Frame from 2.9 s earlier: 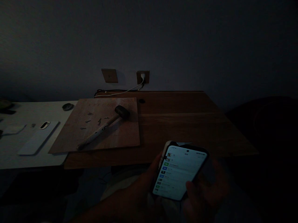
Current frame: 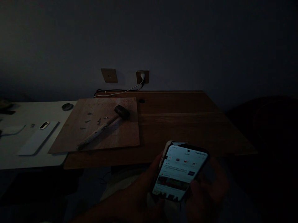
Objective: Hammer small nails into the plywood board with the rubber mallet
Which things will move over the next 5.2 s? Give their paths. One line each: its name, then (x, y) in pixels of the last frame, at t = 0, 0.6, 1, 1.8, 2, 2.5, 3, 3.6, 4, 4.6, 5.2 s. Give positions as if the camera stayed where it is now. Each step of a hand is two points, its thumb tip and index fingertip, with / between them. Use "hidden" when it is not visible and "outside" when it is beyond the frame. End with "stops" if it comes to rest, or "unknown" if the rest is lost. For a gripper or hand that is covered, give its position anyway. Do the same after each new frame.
right hand: (188, 175)/(201, 158) (185, 174)/(203, 157) (187, 174)/(202, 158) (188, 177)/(202, 158) (188, 175)/(204, 157) (187, 175)/(203, 157) (187, 175)/(200, 161) (186, 179)/(196, 163) (185, 179)/(197, 163) (183, 178)/(200, 160) (184, 180)/(200, 160)

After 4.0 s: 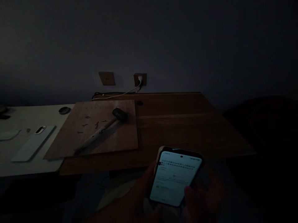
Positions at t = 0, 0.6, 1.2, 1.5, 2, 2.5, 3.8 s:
black smartphone with lit screen: (175, 178) (177, 178) (177, 177) (176, 177) (174, 174) (175, 175) (172, 171)
left hand: (163, 216)/(158, 160) (163, 215)/(159, 159) (163, 215)/(158, 159) (163, 214)/(158, 159) (163, 211)/(156, 157) (163, 212)/(156, 155) (163, 212)/(153, 156)
right hand: (185, 183)/(197, 165) (183, 183)/(200, 163) (184, 184)/(200, 162) (182, 183)/(197, 163) (182, 184)/(194, 163) (181, 181)/(190, 163) (178, 177)/(179, 170)

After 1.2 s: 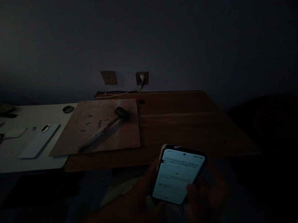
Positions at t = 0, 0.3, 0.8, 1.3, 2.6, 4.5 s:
black smartphone with lit screen: (178, 175) (177, 175) (176, 173) (176, 173) (174, 169) (193, 184)
left hand: (164, 212)/(159, 157) (164, 211)/(159, 157) (164, 208)/(157, 155) (164, 208)/(157, 154) (165, 208)/(155, 154) (173, 219)/(183, 180)
right hand: (185, 182)/(202, 161) (183, 181)/(198, 162) (184, 182)/(195, 162) (183, 179)/(191, 161) (180, 175)/(181, 168) (180, 186)/(187, 173)

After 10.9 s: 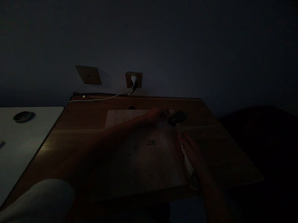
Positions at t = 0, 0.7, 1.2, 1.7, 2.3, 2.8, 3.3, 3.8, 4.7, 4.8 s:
rubber mallet with wooden handle: (184, 146) (179, 140) (179, 145) (180, 145) (179, 145) (175, 143) (171, 140) (175, 154) stops
left hand: (163, 119)/(168, 115) (164, 120)/(169, 113) (139, 131)/(139, 126) (153, 119)/(156, 119) (156, 119)/(160, 118) (156, 119)/(161, 117) (157, 120)/(162, 110) (151, 140)/(154, 138) (151, 119)/(154, 120) (151, 119)/(154, 119)
right hand: (176, 133)/(174, 137) (171, 129)/(173, 134) (174, 134)/(174, 138) stops

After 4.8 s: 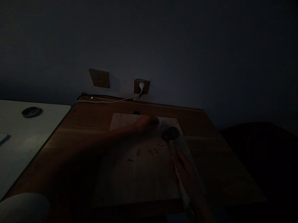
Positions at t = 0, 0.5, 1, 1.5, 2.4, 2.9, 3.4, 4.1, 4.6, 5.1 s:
rubber mallet with wooden handle: (177, 165) (173, 152) (168, 150) (180, 167) (178, 165) (162, 146) (174, 156) (175, 163) (171, 159) (157, 145)
small metal nail: (160, 146) (160, 146) (160, 146) (156, 136) (149, 122) hidden hidden hidden hidden hidden
small metal nail: (151, 152) (151, 152) (151, 152) (151, 152) (151, 152) (151, 152) (148, 138) (145, 122) (144, 123) hidden
left hand: (155, 126)/(158, 126) (154, 126)/(159, 122) (155, 127)/(158, 119) (160, 144)/(163, 147) (148, 125)/(151, 125) (147, 124)/(154, 116) (154, 139)/(159, 138) (146, 124)/(149, 125) (143, 124)/(146, 124) (143, 125)/(148, 119)
right hand: (171, 154)/(171, 152) (166, 142)/(166, 147) (162, 141)/(163, 146) (174, 157)/(174, 154) (172, 152)/(170, 152) (155, 136)/(156, 140) (167, 147)/(168, 150) (169, 152)/(170, 157) (165, 148)/(166, 155) (150, 137)/(152, 141)

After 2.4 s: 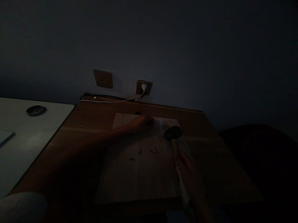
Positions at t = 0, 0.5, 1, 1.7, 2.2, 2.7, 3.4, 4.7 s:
rubber mallet with wooden handle: (179, 164) (163, 145) (175, 156) (177, 163) (172, 158) (159, 145) (158, 146) (170, 157)
small metal nail: (152, 152) (152, 152) (150, 138) (147, 122) (145, 123) hidden hidden hidden
small metal nail: (156, 151) (156, 151) (156, 151) (156, 151) (156, 151) hidden hidden (141, 123)
left hand: (149, 126)/(153, 126) (149, 125)/(155, 117) (155, 139)/(160, 138) (147, 125)/(151, 125) (144, 125)/(148, 125) (144, 125)/(149, 119) (144, 124)/(150, 117) (139, 124)/(142, 124)
right hand: (173, 152)/(171, 152) (157, 136)/(157, 140) (168, 146)/(169, 150) (171, 151)/(171, 157) (167, 148)/(167, 154) (152, 137)/(153, 141) (151, 138)/(152, 142) (164, 146)/(166, 153)

